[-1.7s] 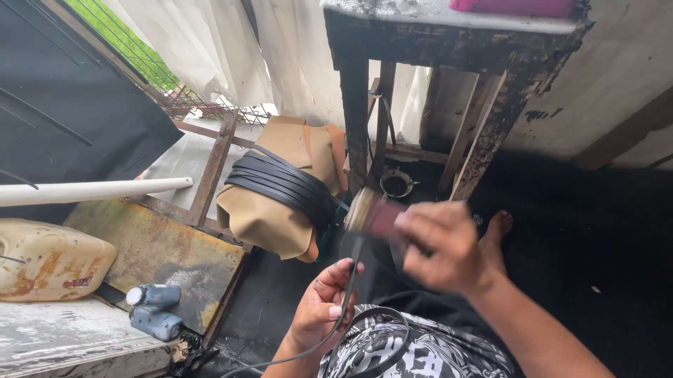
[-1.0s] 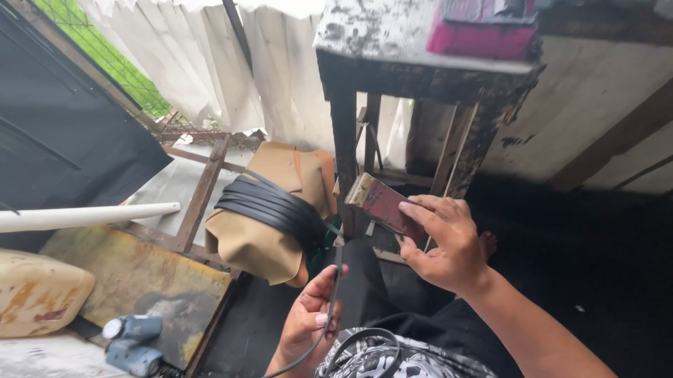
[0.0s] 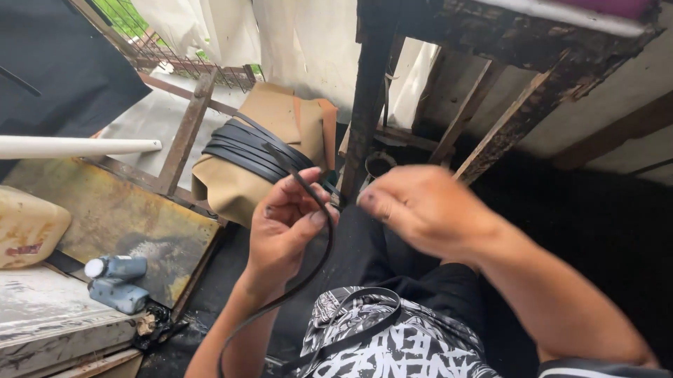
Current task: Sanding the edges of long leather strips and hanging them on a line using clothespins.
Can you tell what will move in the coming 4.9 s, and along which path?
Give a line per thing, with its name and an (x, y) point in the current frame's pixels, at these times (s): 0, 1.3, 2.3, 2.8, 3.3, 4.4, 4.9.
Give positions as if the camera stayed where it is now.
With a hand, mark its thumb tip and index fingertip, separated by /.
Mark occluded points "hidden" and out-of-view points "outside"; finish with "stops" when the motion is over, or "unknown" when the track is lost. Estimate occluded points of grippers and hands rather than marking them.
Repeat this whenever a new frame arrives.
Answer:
long black leather strip: (305, 281) (322, 240) (395, 270) (414, 145) outside outside outside
left hand: (323, 218)/(314, 171) (138, 183)/(114, 185) (356, 268)/(363, 242) unknown
right hand: (370, 195)/(367, 212) (431, 284)/(443, 296) (442, 286)/(451, 294) (512, 192)/(516, 207) (634, 125)/(622, 151) outside outside

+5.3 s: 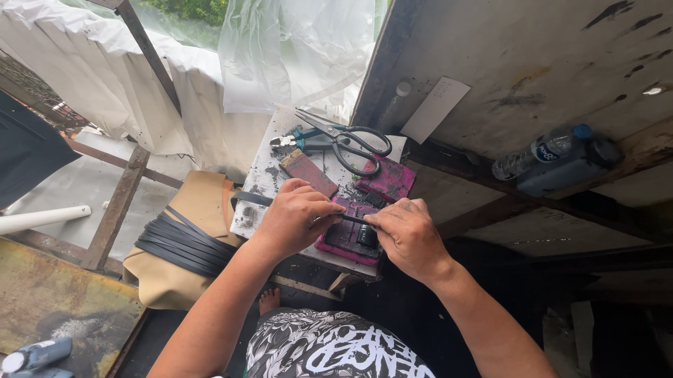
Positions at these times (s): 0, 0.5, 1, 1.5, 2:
long black leather strip: (350, 218) (347, 220) (362, 225) (379, 229) (396, 235)
left hand: (335, 216)/(339, 211) (329, 216)/(334, 213) (343, 221)/(348, 220) (356, 223)/(360, 221) (358, 224)/(363, 221)
right hand: (374, 224)/(367, 225) (368, 225)/(364, 228) (384, 230)/(379, 233) (410, 238)/(406, 240) (452, 251)/(447, 255)

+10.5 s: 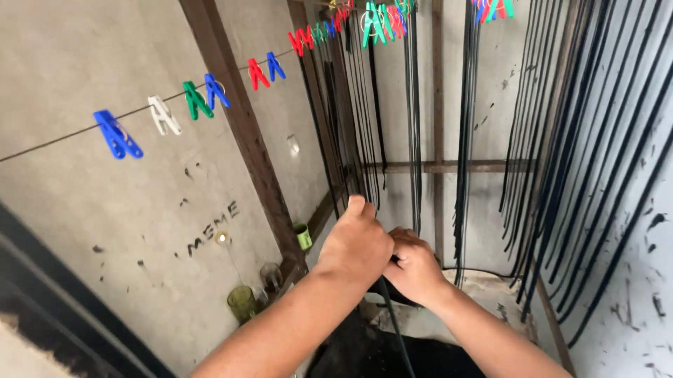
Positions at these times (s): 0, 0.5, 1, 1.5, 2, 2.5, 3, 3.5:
long black leather strip: (395, 325) (381, 240) (336, 179) (314, 165) (310, 160) (314, 158) (312, 160) (310, 168)
blue clothespin: (274, 66) (274, 66) (274, 55) (274, 46) (278, 58) (281, 60) (278, 58) hidden
left hand: (364, 248)/(358, 257) (294, 130)/(297, 135) (275, 75)/(284, 68) (291, 50)/(269, 52) (278, 41)/(274, 57) (279, 41)/(275, 57) (278, 47)/(273, 59) (264, 52)/(265, 54)
right hand: (376, 254)/(380, 255) (369, 172)/(367, 165) (323, 128)/(321, 122) (294, 115)/(290, 111) (289, 106)/(284, 99) (288, 97)/(284, 92) (302, 119)/(292, 113) (322, 178)/(314, 174)

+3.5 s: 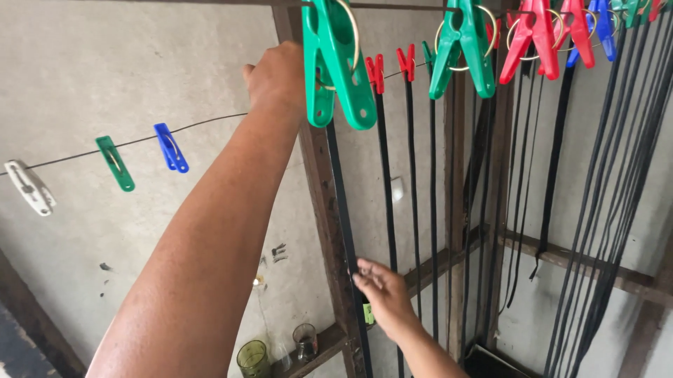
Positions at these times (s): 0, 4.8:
right hand: (355, 277)/(356, 261) outside

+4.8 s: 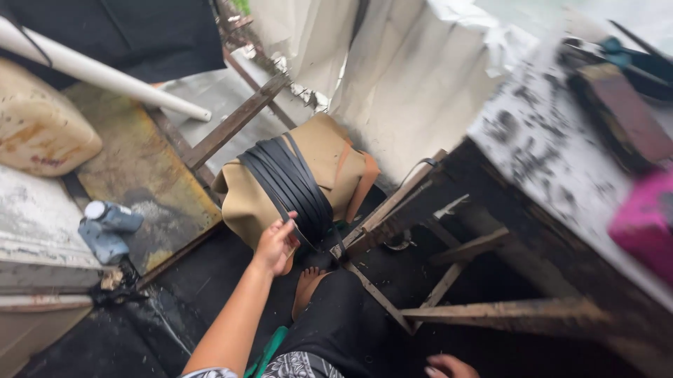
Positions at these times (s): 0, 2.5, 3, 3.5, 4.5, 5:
long black leather strip: (286, 215) hidden (329, 251) (456, 171) (517, 182) (478, 238)
right hand: (427, 370)/(428, 359) (468, 334)/(455, 258) (389, 176)/(380, 174) outside outside (644, 116)/(658, 83)

